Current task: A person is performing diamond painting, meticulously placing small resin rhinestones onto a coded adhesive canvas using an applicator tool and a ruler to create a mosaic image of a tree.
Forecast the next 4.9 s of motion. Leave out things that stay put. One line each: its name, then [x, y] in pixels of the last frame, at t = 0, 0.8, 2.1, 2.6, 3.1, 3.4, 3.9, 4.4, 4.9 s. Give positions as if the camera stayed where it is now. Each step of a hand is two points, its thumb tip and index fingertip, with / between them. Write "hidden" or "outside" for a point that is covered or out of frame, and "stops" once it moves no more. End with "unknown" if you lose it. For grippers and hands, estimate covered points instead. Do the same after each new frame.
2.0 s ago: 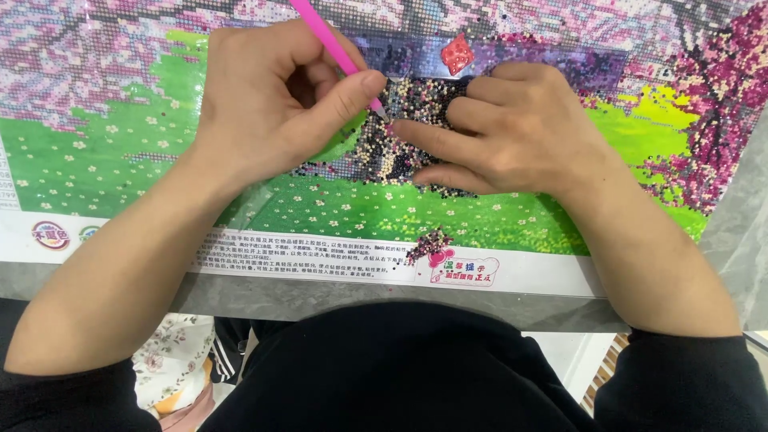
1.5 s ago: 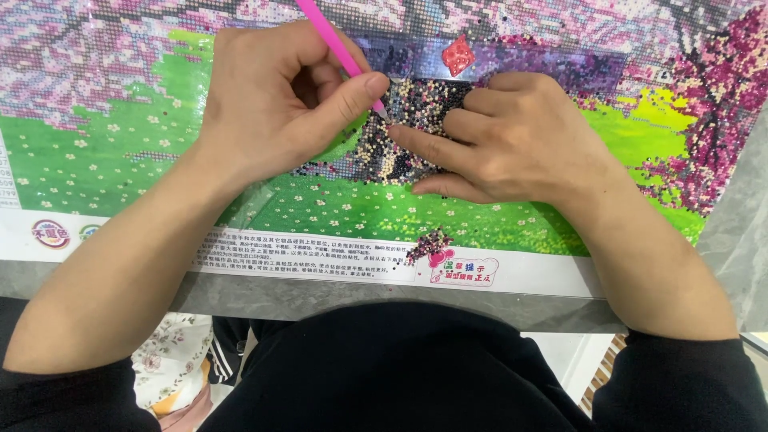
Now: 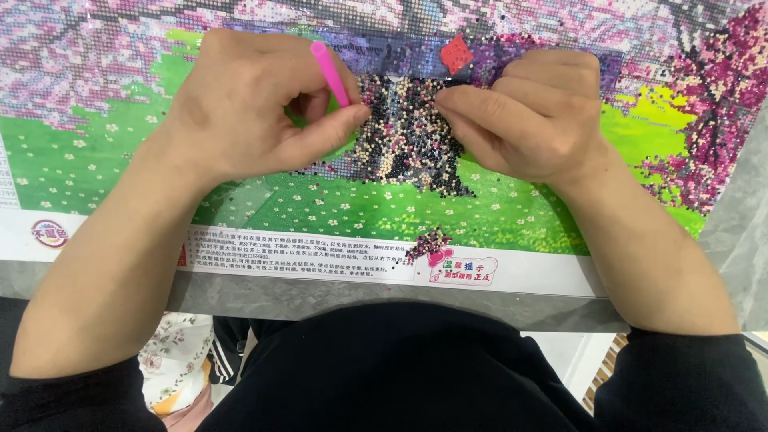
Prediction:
pink applicator pen: [335, 80] [354, 77] [362, 86] [353, 80] [365, 85] [364, 80] [363, 77] [356, 74] [363, 76]
left hand: [365, 107]/[349, 115] [394, 106]/[376, 103] [400, 111]/[382, 107] [393, 104]/[378, 101] [401, 108]/[380, 107] [398, 105]/[361, 114] [397, 106]/[349, 119] [395, 99]/[355, 115] [395, 103]/[348, 119]
right hand: [439, 100]/[444, 95] [428, 121]/[438, 108] [422, 127]/[423, 113] [422, 117]/[424, 105] [421, 131]/[418, 127] [415, 138]/[407, 128] [409, 145]/[403, 130] stops

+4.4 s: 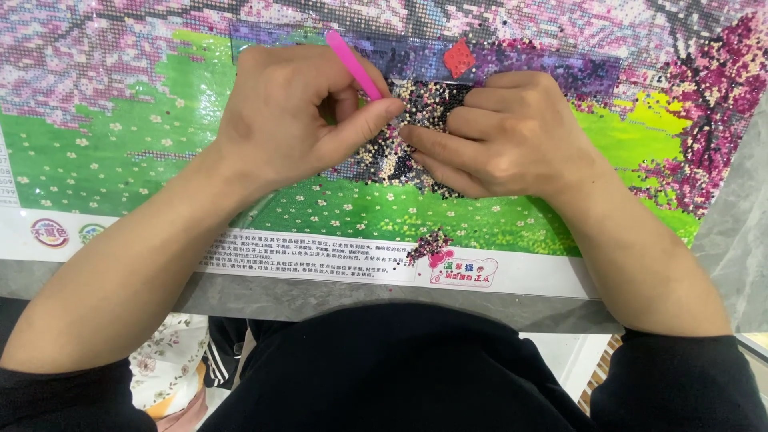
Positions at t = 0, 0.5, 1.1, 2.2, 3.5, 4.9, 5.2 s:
pink applicator pen: [361, 76] [368, 78] [347, 88] [436, 253] stops
translucent purple ruler: [426, 61] [426, 61] [426, 61] [457, 70] [476, 38] [458, 119] [455, 125]
red wax square: [458, 59] [458, 59] [458, 59] [458, 59] [487, 31] hidden [494, 108]
left hand: [399, 101]/[359, 116] [399, 105]/[352, 120] [395, 120]/[389, 125] [346, 69]/[322, 30] [351, 70]/[354, 46] [370, 128]/[373, 115] [384, 168]/[386, 130]
right hand: [413, 144]/[407, 132] [412, 147]/[403, 134] [411, 151]/[401, 133] [543, 376]/[612, 347] [497, 40]/[484, 47] [505, 108]/[469, 115] [526, 78]/[522, 87]

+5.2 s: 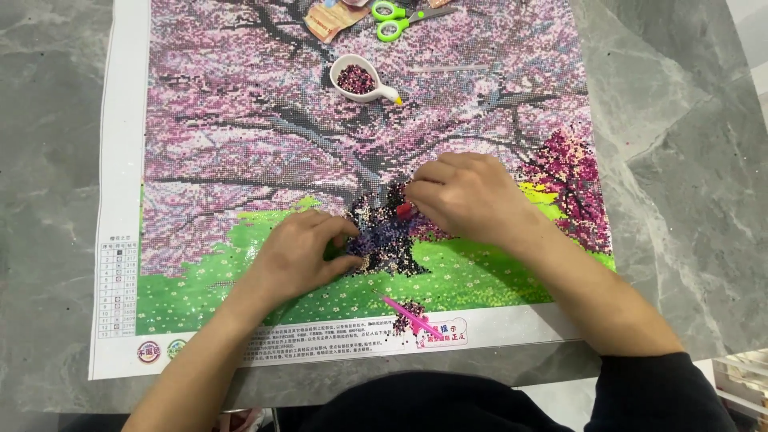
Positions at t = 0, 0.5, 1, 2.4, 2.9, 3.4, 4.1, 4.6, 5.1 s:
translucent purple ruler: [394, 226] [399, 210] [401, 210] [385, 220] [390, 215] [389, 214] [379, 214] stops
left hand: [359, 261]/[356, 238] [353, 232]/[349, 229] [343, 225]/[342, 227] [353, 247]/[345, 189] [351, 213]/[395, 156] [336, 217]/[372, 163] [342, 212]/[370, 151] [351, 211]/[376, 176] [346, 193]/[369, 169]
right hand: [413, 192]/[414, 196] [405, 190]/[409, 171] [395, 211]/[404, 207] [405, 225]/[413, 224] [404, 228]/[414, 228] [413, 211]/[429, 216] [387, 225]/[404, 228] [393, 225]/[402, 225] [393, 224]/[405, 226]

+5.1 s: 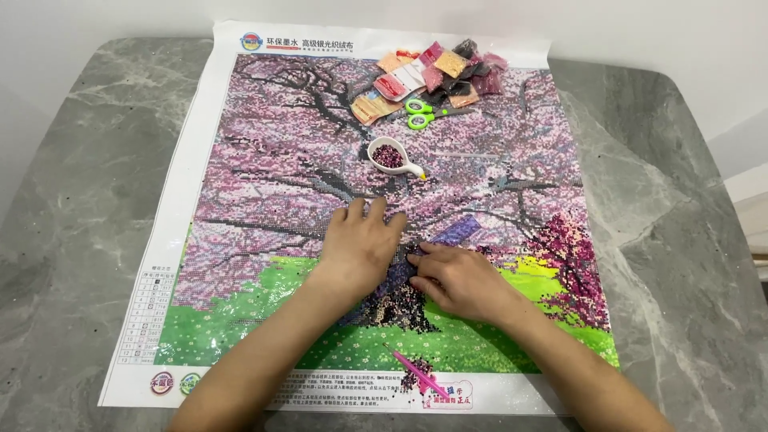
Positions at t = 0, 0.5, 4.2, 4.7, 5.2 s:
pink applicator pen: [420, 373] [420, 373] [359, 260] [322, 241] [318, 253]
left hand: [372, 249]/[394, 230] [388, 272]/[394, 275] [383, 261]/[384, 251] [323, 249]/[282, 212] [322, 262]/[278, 227]

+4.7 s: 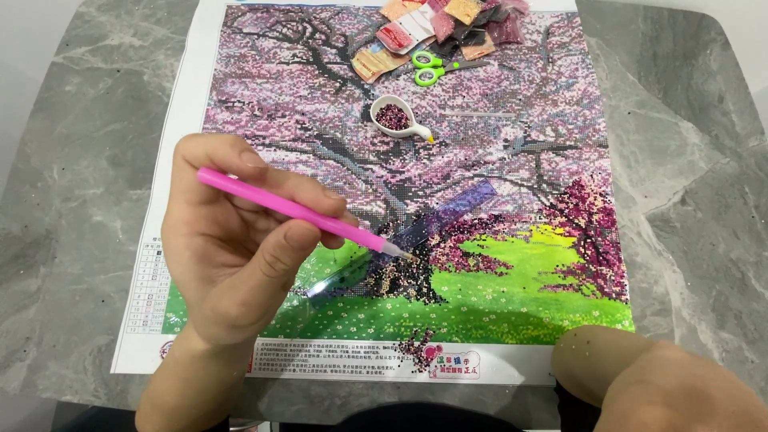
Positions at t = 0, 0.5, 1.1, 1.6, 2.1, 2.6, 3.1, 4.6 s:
pink applicator pen: [306, 216] [300, 231] [335, 249] [355, 265] [375, 265] [381, 266] [389, 267] [391, 252]
red wax square: hidden hidden hidden hidden hidden [473, 258] [473, 255] [461, 235]
left hand: [308, 225]/[257, 183] [307, 241]/[251, 201] [341, 257]/[299, 224] [345, 274]/[305, 250] [362, 276]/[321, 261] [366, 278]/[324, 267] [377, 282]/[344, 268] [390, 259]/[394, 251]

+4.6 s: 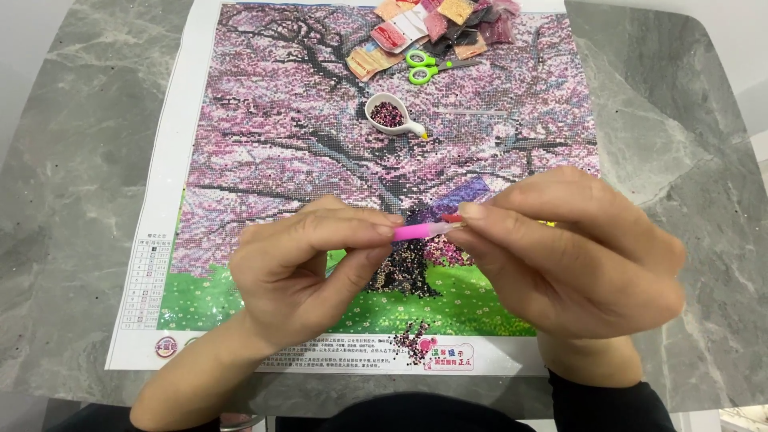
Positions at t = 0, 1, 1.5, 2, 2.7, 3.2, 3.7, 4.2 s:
pink applicator pen: [386, 236] [402, 247] stops
left hand: [385, 244]/[389, 236] [396, 268]/[396, 239] [398, 266]/[397, 237] stops
right hand: [456, 225]/[477, 210] [455, 227]/[492, 210] [455, 224]/[487, 206] [455, 223]/[498, 204] [453, 224]/[485, 199] [449, 224]/[482, 202] [452, 221]/[486, 198] [448, 226]/[480, 202]

